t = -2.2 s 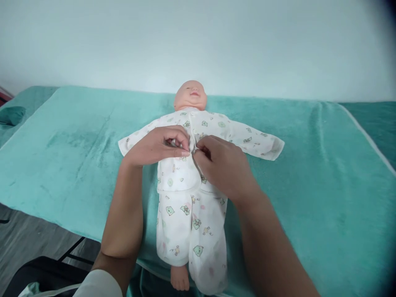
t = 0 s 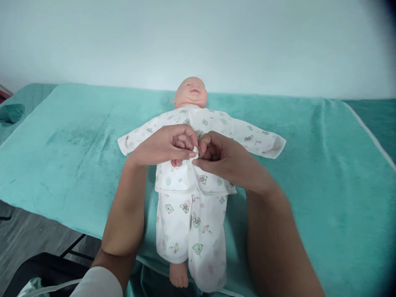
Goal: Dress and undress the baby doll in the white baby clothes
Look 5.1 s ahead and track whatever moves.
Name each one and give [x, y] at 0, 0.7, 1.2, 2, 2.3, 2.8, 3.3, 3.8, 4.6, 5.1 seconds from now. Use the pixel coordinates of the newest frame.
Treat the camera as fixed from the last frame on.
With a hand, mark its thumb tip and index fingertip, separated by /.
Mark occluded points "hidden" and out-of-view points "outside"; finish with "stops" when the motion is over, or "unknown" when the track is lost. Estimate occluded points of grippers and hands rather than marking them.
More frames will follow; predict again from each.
white buttoned baby shirt: [194, 153] [195, 150] [192, 151] [192, 150] [192, 148] [192, 150] [189, 162] stops
white patterned baby pants: [192, 231] [192, 231] [192, 231] [192, 231] [192, 231] [192, 231] [192, 231] [190, 234] [183, 218] [188, 212]
left hand: [200, 156]/[194, 148] [173, 107]/[177, 111] [191, 118]/[196, 110] [154, 134]/[153, 122] [131, 150]/[124, 135] [117, 145]/[119, 135] [126, 171]/[128, 159] [181, 268]/[174, 246] [149, 242]/[157, 234] [158, 253]/[159, 250]
right hand: [193, 163]/[204, 156] [225, 123]/[223, 133] [198, 135]/[194, 121] [221, 128]/[224, 116] [259, 143]/[269, 133] [272, 148]/[282, 137] [257, 165]/[266, 153] [205, 285]/[207, 271] [168, 268]/[157, 263] [213, 261]/[209, 255]

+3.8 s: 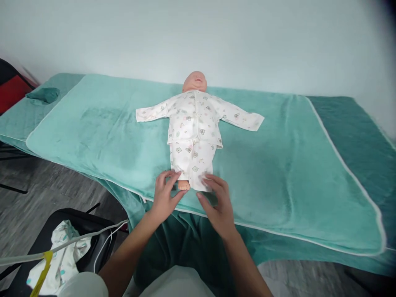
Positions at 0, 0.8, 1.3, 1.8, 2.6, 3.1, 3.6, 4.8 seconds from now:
baby doll: [194, 128] [192, 126] [193, 126] [192, 127] [192, 125] [196, 118] stops
white buttoned baby shirt: [194, 118] [194, 118] [194, 118] [194, 118] [193, 111] [198, 104] [199, 106] [196, 109]
white patterned baby pants: [192, 163] [188, 156] [191, 156] [189, 159] [189, 159] [192, 151] stops
left hand: [185, 190]/[181, 173] [164, 174]/[171, 166] [170, 181]/[172, 173] [153, 189]/[155, 182] [178, 120]/[180, 120] [183, 111]/[185, 111] [179, 118]/[179, 110] [146, 112]/[147, 110]
right hand: [200, 192]/[202, 180] [178, 181]/[172, 177] [206, 181]/[203, 174] [211, 192]/[219, 180] [210, 124]/[204, 123] [215, 123]/[213, 115] [210, 134]/[210, 118] [251, 119]/[257, 108]

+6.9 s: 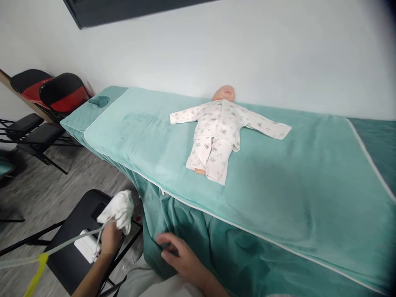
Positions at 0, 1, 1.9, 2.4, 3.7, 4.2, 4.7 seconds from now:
white baby garment with teal prints: [119, 211] [208, 180] [293, 170] stops
left hand: [125, 227]/[126, 219] [201, 202]/[193, 179] [185, 161]/[180, 146] [221, 102]/[227, 96] [221, 104]/[227, 101] stops
right hand: [161, 253]/[156, 237] [228, 182]/[216, 172] [337, 177]/[362, 174] [235, 105]/[235, 102] [226, 106]/[228, 100] stops

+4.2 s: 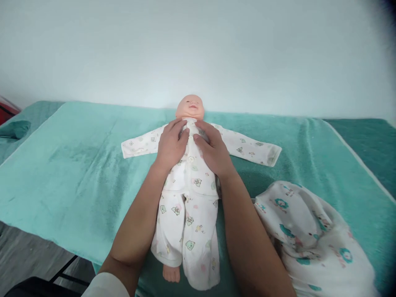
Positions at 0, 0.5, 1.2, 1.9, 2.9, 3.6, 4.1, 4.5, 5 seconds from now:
left hand: [186, 129]/[189, 122] [185, 129]/[193, 123] [187, 130]/[194, 123] [185, 131]/[193, 127] [187, 144]/[193, 137] stops
right hand: [195, 137]/[193, 124] [196, 138]/[192, 123] [195, 138]/[193, 124] [198, 137]/[198, 125] [205, 139]/[194, 143] [203, 139]/[192, 143] stops

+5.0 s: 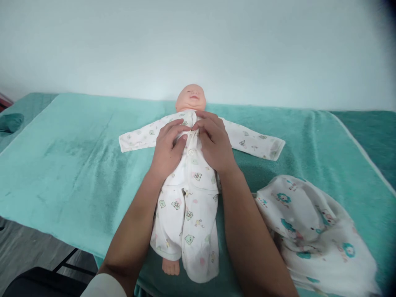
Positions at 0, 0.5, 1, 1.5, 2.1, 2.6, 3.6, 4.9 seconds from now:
left hand: [185, 136]/[192, 130] [192, 145]/[192, 147] [188, 153]/[186, 154] [187, 149]/[186, 155] [188, 152]/[184, 155] [190, 156]/[189, 155] [185, 153]/[187, 154] [191, 148]/[194, 151]
right hand: [202, 132]/[193, 133] [203, 135]/[196, 137] [187, 158]/[184, 139] [185, 163]/[183, 139] [186, 158]/[181, 138] stops

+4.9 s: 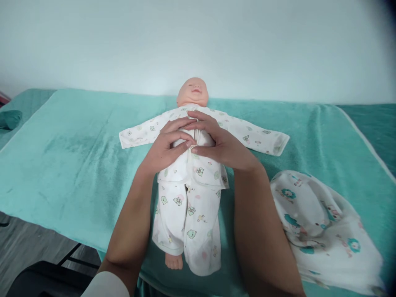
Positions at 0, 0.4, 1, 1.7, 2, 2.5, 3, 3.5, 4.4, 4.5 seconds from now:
white buttoned baby shirt: [192, 148] [194, 148] [201, 160] [210, 159] [224, 150] [224, 161] [232, 152] [237, 137] [159, 154] [160, 153]
white patterned baby pants: [187, 222] [187, 222] [187, 222] [187, 222] [187, 222] [187, 222] [187, 222] [187, 222] [192, 207] [194, 206]
left hand: [193, 143]/[197, 146] [195, 144]/[182, 150] [158, 134]/[155, 133] [161, 128]/[165, 115] [150, 129]/[155, 117] [157, 132]/[163, 117] [150, 133]/[147, 118] [154, 134]/[157, 117] [148, 135]/[152, 120] [148, 134]/[151, 121]
right hand: [190, 152]/[184, 131] [195, 135]/[195, 125] [199, 132]/[190, 120] [208, 132]/[195, 114] [231, 134]/[223, 116] [222, 131]/[213, 113] [235, 135]/[226, 118] [167, 122]/[157, 112] [160, 128]/[155, 127] [168, 123]/[166, 124]

